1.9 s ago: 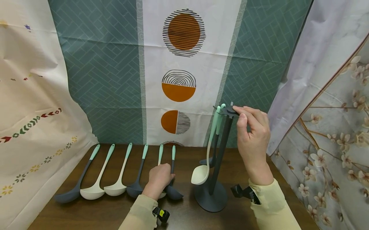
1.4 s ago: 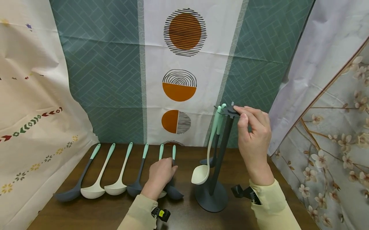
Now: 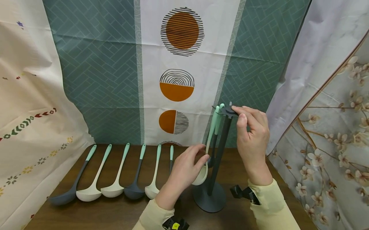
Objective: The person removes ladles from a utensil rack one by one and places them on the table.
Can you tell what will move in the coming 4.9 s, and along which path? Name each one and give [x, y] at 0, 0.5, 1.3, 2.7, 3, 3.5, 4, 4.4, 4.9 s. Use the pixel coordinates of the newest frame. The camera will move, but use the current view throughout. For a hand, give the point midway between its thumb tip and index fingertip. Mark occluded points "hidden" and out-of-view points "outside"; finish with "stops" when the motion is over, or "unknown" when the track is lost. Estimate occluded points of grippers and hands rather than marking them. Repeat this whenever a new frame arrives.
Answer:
white ladle with mint handle: [208, 148] [208, 148] [207, 148] [205, 147] [204, 147] [202, 146] [200, 145] [197, 144] [193, 144]
left hand: [205, 153] [207, 155] [207, 158] [205, 158] [204, 157] [202, 156] [200, 155] [197, 154] [194, 152]

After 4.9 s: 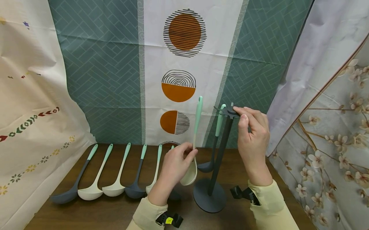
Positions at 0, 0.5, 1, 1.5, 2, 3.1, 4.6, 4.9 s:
white ladle with mint handle: [194, 144] [188, 144] [186, 146] [186, 149] [185, 154] [188, 163] [187, 172] [186, 173]
dark gray utensil rack: [219, 158] [219, 158] [220, 158] [224, 158] stops
left hand: [195, 152] [189, 150] [186, 151] [184, 153] [183, 157] [186, 166] [184, 175] [184, 176]
right hand: [238, 112] [238, 111] [240, 111] [242, 110] [245, 110] stops

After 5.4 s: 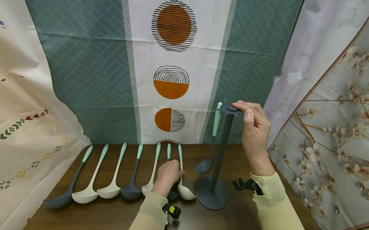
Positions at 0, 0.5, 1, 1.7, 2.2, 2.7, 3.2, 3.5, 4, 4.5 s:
white ladle with mint handle: [182, 172] [188, 196] stops
left hand: [180, 175] [187, 160] [201, 151] [207, 149] [210, 149] [211, 150] [211, 151] [211, 151] stops

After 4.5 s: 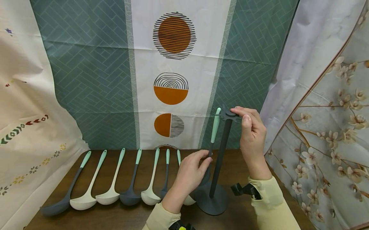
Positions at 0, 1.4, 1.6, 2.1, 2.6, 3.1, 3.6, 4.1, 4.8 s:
dark gray ladle with mint handle: [212, 148] [208, 146] [207, 146] [204, 146] [202, 146] [201, 148] [200, 151] [201, 153] [201, 159]
left hand: [210, 158] [207, 157] [206, 157] [204, 155] [202, 154] [202, 155] [201, 156] [201, 157] [201, 162]
right hand: [237, 113] [237, 113] [237, 113] [237, 113] [237, 113] [239, 113] [243, 115] [248, 117] [243, 113]

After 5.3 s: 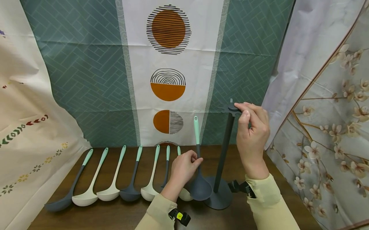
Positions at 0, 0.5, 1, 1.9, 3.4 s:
dark gray ladle with mint handle: [199, 160] [199, 163] [197, 165] [195, 170] [195, 176]
left hand: [198, 161] [198, 163] [196, 166] [193, 171] [193, 175]

